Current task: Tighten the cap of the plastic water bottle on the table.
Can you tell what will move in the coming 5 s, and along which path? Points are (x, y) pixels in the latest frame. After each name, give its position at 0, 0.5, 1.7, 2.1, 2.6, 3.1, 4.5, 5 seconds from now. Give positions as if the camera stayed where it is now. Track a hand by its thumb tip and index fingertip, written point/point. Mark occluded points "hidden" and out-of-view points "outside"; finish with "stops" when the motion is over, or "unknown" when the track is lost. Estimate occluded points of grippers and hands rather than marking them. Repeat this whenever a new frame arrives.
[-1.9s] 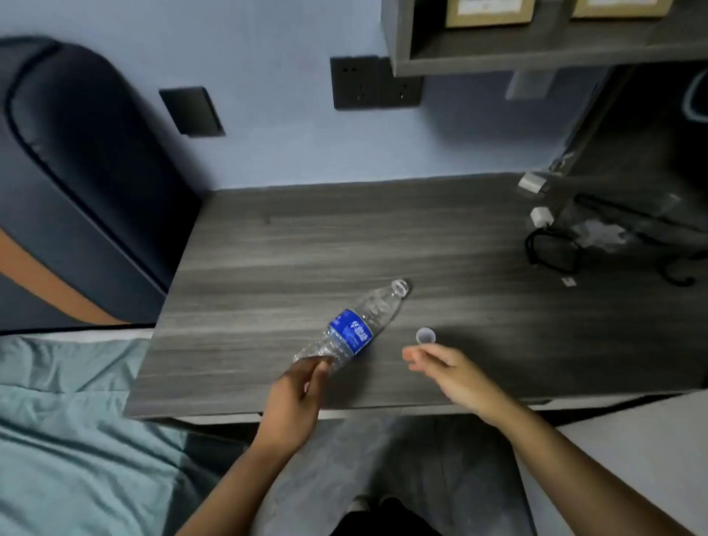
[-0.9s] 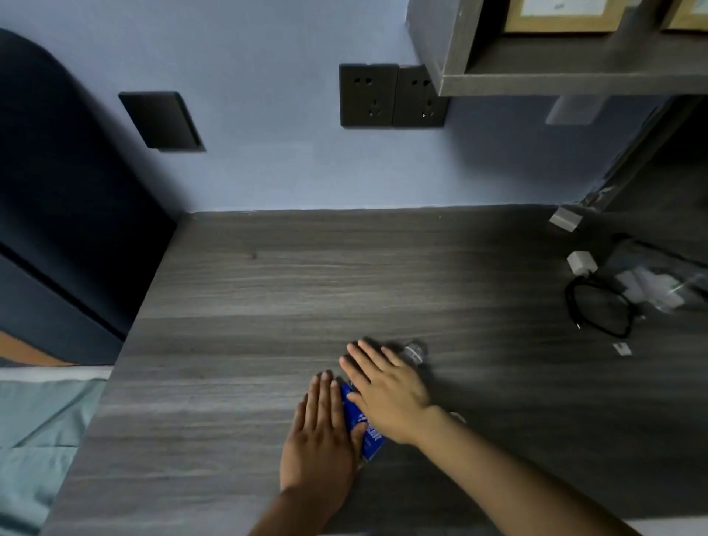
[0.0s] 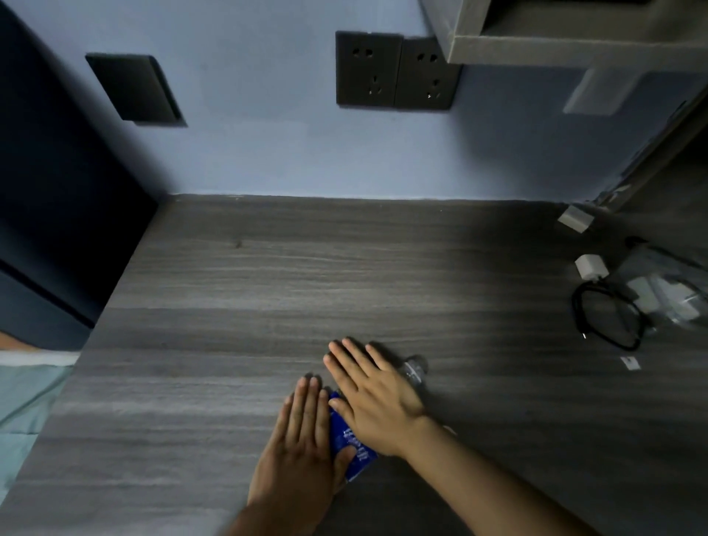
clear plastic water bottle with blue label: (350, 438) (347, 429) (337, 474) (326, 487) (322, 496) (322, 494) (323, 508) outside
white bottle cap: (446, 434) (446, 434) (443, 436) (428, 420) (429, 433) (433, 443) (426, 438) (403, 485)
left hand: (343, 436)/(319, 429) (351, 404)/(342, 368) (360, 430)/(351, 440) (359, 443)/(350, 440) (358, 452)/(352, 456) (359, 453)/(349, 447) (352, 460)/(343, 446) (319, 524)/(317, 505)
right hand: (326, 396)/(323, 350) (345, 387)/(342, 372) (438, 450)/(436, 426) (428, 440)/(426, 410) (430, 450)/(421, 406) (426, 423)/(426, 448) (421, 435)/(411, 440) (464, 497)/(439, 486)

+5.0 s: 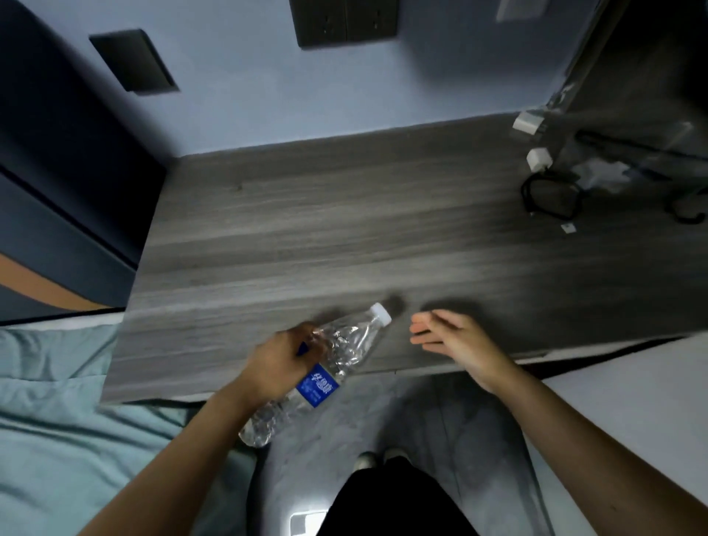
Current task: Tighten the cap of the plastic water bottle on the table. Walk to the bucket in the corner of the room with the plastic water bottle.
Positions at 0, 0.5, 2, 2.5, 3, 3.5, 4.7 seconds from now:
clear plastic water bottle with blue label: (314, 378) (294, 459) (352, 493) (408, 528) outside outside hidden
white bottle cap: (381, 314) (358, 403) outside outside outside outside hidden
left hand: (322, 340)/(322, 337) (304, 440)/(305, 418) (376, 502)/(365, 490) outside/(419, 528) outside outside unknown
right hand: (424, 314)/(410, 317) (479, 440)/(462, 439) outside outside outside outside unknown

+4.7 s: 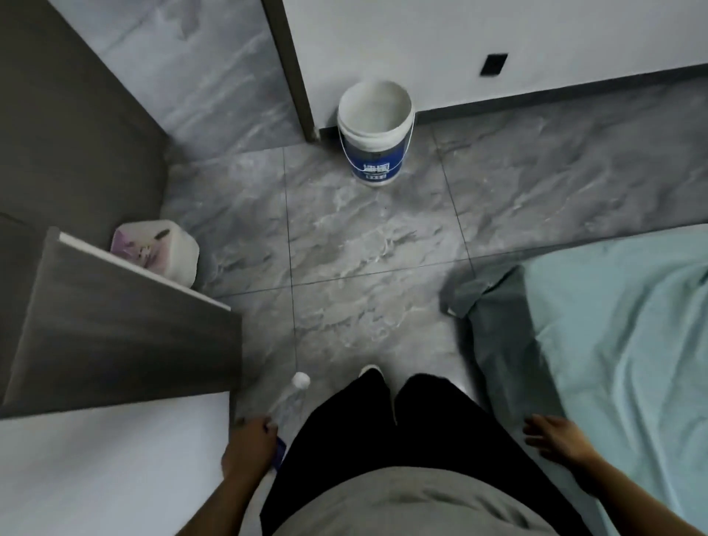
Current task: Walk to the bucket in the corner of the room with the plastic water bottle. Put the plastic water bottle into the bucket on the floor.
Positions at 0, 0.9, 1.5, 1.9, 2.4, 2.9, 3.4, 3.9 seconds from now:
clear plastic water bottle with blue label: (274, 440) (307, 180) (335, 69) (364, 80) (369, 127) (374, 150) (374, 165) (374, 157)
white bottle cap: (301, 380) (325, 154) (350, 51) (372, 64) (380, 111) hidden hidden hidden
left hand: (269, 424)/(274, 435) (306, 172)/(309, 178) (330, 60)/(332, 66) (358, 70)/(360, 79) (366, 119)/(365, 125) (372, 145)/(374, 147) (370, 157)/(369, 160) (371, 152)/(370, 157)
right hand: (534, 420)/(526, 431) (487, 131)/(480, 145) (469, 81)/(465, 92) (430, 65)/(427, 74) (407, 97)/(410, 98) stops

